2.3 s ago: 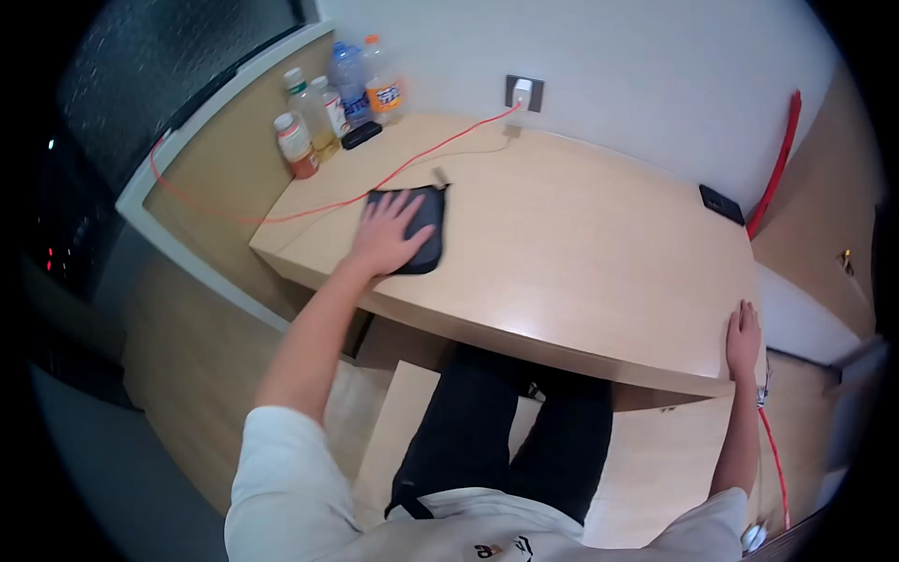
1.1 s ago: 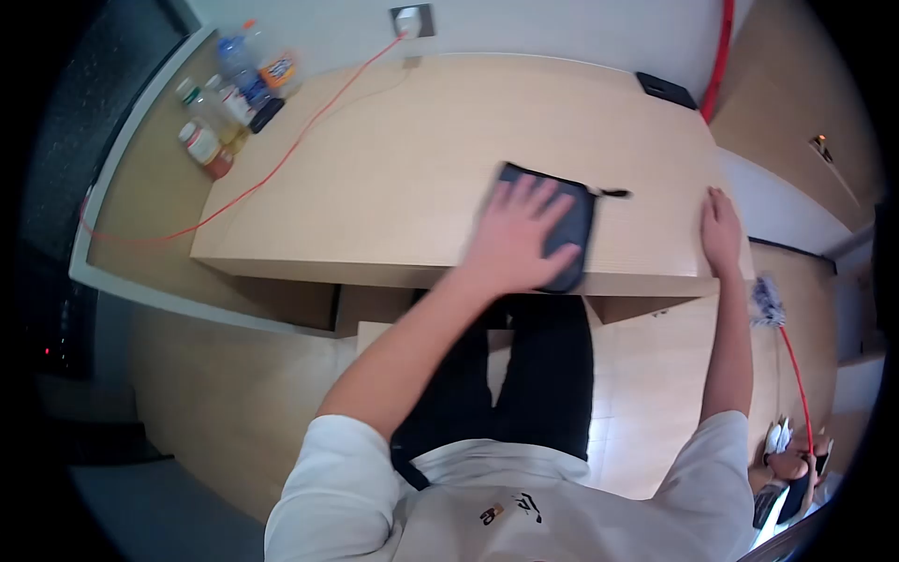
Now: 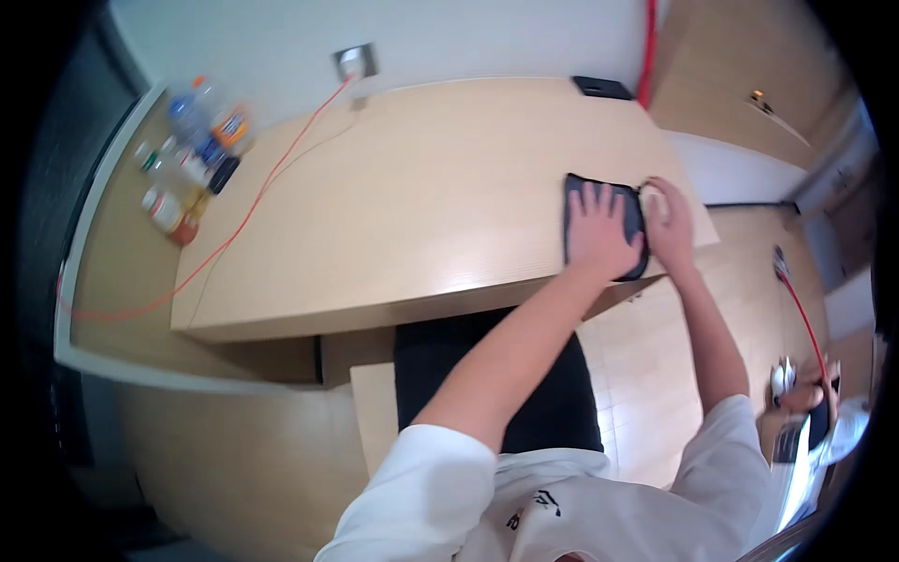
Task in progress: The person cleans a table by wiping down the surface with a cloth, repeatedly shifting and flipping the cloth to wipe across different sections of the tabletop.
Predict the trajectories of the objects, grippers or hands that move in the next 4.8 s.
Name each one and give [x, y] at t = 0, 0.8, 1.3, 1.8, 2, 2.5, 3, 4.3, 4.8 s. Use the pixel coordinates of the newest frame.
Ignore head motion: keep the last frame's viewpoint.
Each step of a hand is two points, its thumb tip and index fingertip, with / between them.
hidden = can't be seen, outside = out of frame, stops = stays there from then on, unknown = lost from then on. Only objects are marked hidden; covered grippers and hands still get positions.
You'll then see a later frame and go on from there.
dark gray zippered cloth pouch: [605, 226] [686, 209] [357, 246] [634, 171] [665, 175] [501, 149] [558, 152] [669, 179] [623, 153]
left hand: [637, 233]/[614, 194] [310, 188]/[296, 174] [289, 185]/[286, 182] [296, 187]/[287, 186] [293, 187]/[285, 187] [308, 176]/[293, 173] [338, 170]/[326, 170] [298, 192]/[296, 194] [298, 186]/[290, 186]
right hand: [655, 199]/[654, 182] [667, 191]/[677, 172] [313, 264]/[314, 223] [606, 155]/[618, 137] [654, 156]/[661, 146] [472, 144]/[474, 118] [445, 145]/[445, 126] [656, 161]/[658, 146] [597, 139]/[609, 123]

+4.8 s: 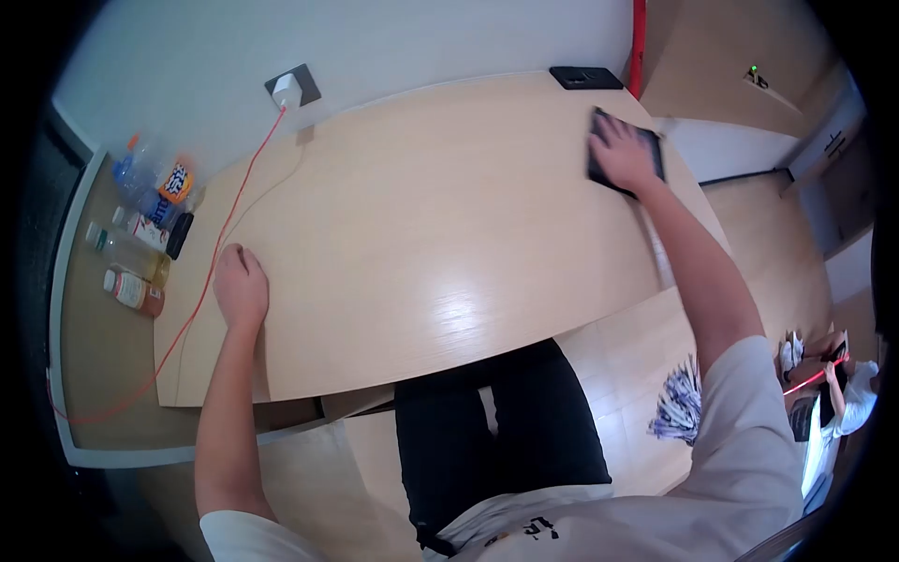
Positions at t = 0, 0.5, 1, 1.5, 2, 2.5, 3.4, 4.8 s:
dark gray zippered cloth pouch: [624, 153] [336, 255] [622, 133] [631, 119] [666, 173] [690, 247] [674, 247] [588, 232]
right hand: [591, 140]/[602, 116] [297, 280]/[290, 237] [607, 121]/[612, 103] [617, 105]/[619, 92] [651, 161]/[655, 140] [666, 309]/[685, 261] [680, 297]/[691, 264] [666, 177]/[660, 200]

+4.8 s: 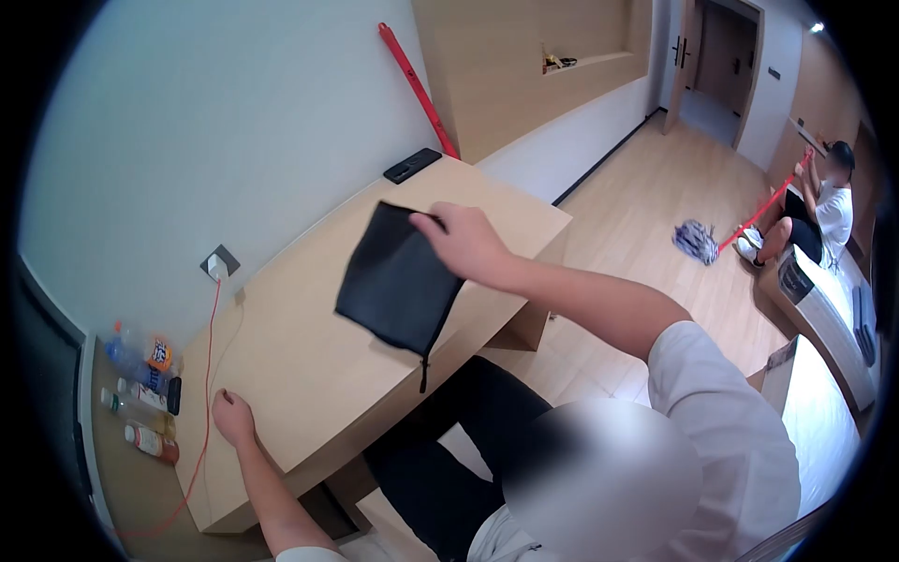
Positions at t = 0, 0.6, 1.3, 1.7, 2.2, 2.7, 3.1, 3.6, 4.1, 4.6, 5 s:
dark gray zippered cloth pouch: [400, 278] [497, 249] [510, 214] [472, 200] [473, 214] [511, 246] [500, 228] [459, 185] [476, 192] [544, 231] [523, 223]
right hand: [412, 218]/[433, 230] [500, 216]/[506, 210] [487, 220]/[496, 193] [448, 206]/[458, 182] [449, 226]/[457, 199] [488, 247]/[498, 210] [478, 227]/[487, 196] [435, 184]/[442, 163] [451, 191]/[456, 168] [527, 230]/[527, 200] [501, 219]/[508, 189]

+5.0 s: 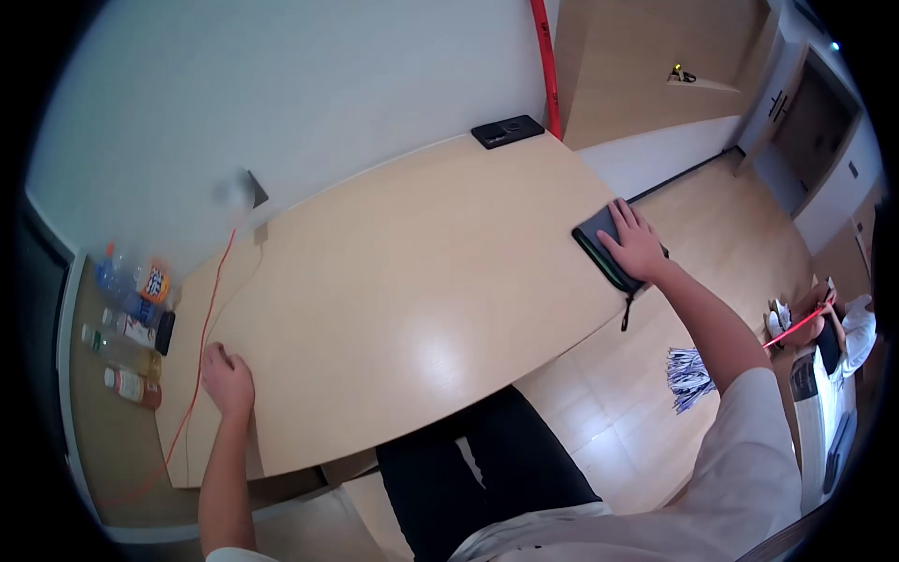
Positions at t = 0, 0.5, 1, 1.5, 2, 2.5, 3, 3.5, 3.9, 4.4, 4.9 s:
dark gray zippered cloth pouch: [618, 247] [555, 171] [580, 196] [637, 267] [579, 195] [551, 166] [627, 249] [624, 251] [574, 191] [559, 168] [630, 248]
right hand: [600, 236]/[614, 202] [535, 159]/[553, 138] [563, 185]/[584, 162] [621, 254]/[639, 224] [565, 181]/[588, 160] [538, 152]/[558, 137] [614, 234]/[632, 212] [607, 234]/[625, 208] [556, 176]/[571, 157] [539, 156]/[562, 140] [611, 235]/[630, 212]

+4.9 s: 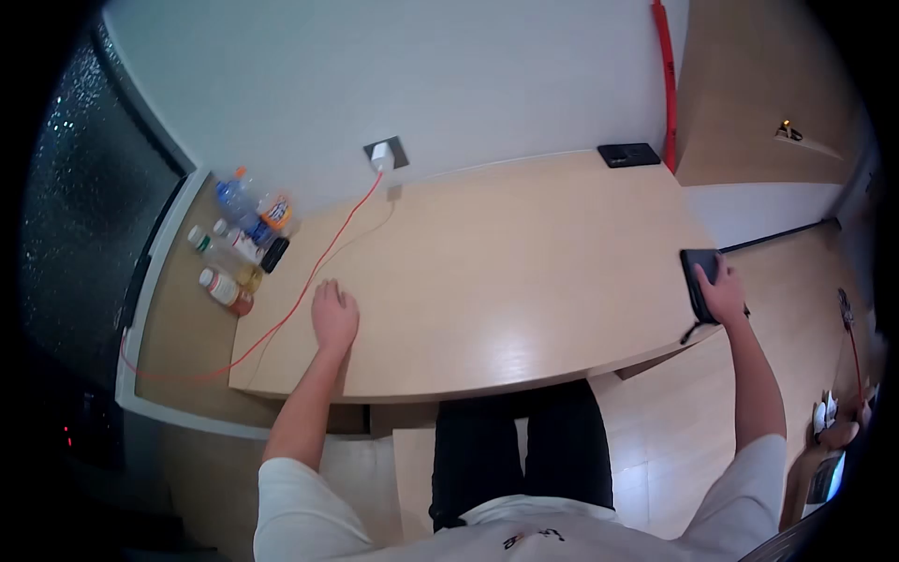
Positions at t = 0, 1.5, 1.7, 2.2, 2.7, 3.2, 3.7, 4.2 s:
dark gray zippered cloth pouch: [711, 285] [688, 231] [699, 270] [704, 269] [703, 278] [698, 281] [700, 280] hidden
left hand: [344, 294]/[333, 282] [347, 291]/[336, 278] [346, 285]/[337, 273] [339, 286]/[329, 276] [340, 282]/[331, 270] [357, 278]/[341, 265] [370, 281]/[345, 263] unknown
right hand: [698, 268]/[719, 253] [676, 217]/[689, 198] [684, 256]/[704, 235] [689, 254]/[711, 235] [692, 257]/[722, 250] [684, 262]/[713, 250] [683, 262]/[712, 244] unknown

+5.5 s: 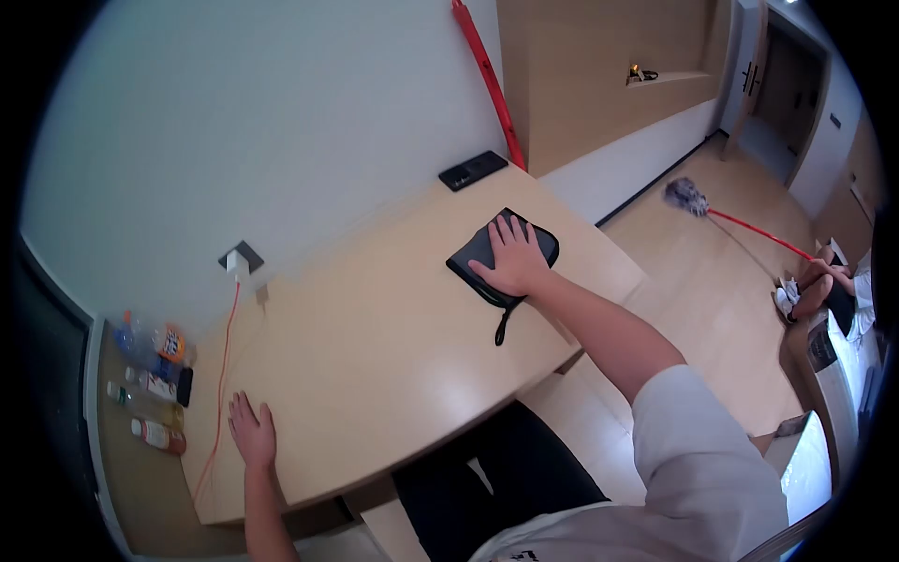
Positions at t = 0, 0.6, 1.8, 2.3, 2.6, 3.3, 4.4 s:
dark gray zippered cloth pouch: [503, 259] [488, 262] [524, 332] [473, 293] [435, 247] [423, 216] [483, 336]
left hand: [263, 408]/[239, 394] [261, 408]/[239, 393] [262, 401]/[240, 391] [262, 407]/[240, 395] [262, 408]/[239, 394] [263, 405]/[238, 394] [433, 446]/[394, 408]
right hand: [476, 263]/[499, 221] [458, 264]/[482, 223] [490, 336]/[522, 287] [439, 300]/[462, 251] [404, 253]/[429, 212] [394, 222]/[422, 188] [512, 405]/[495, 375]

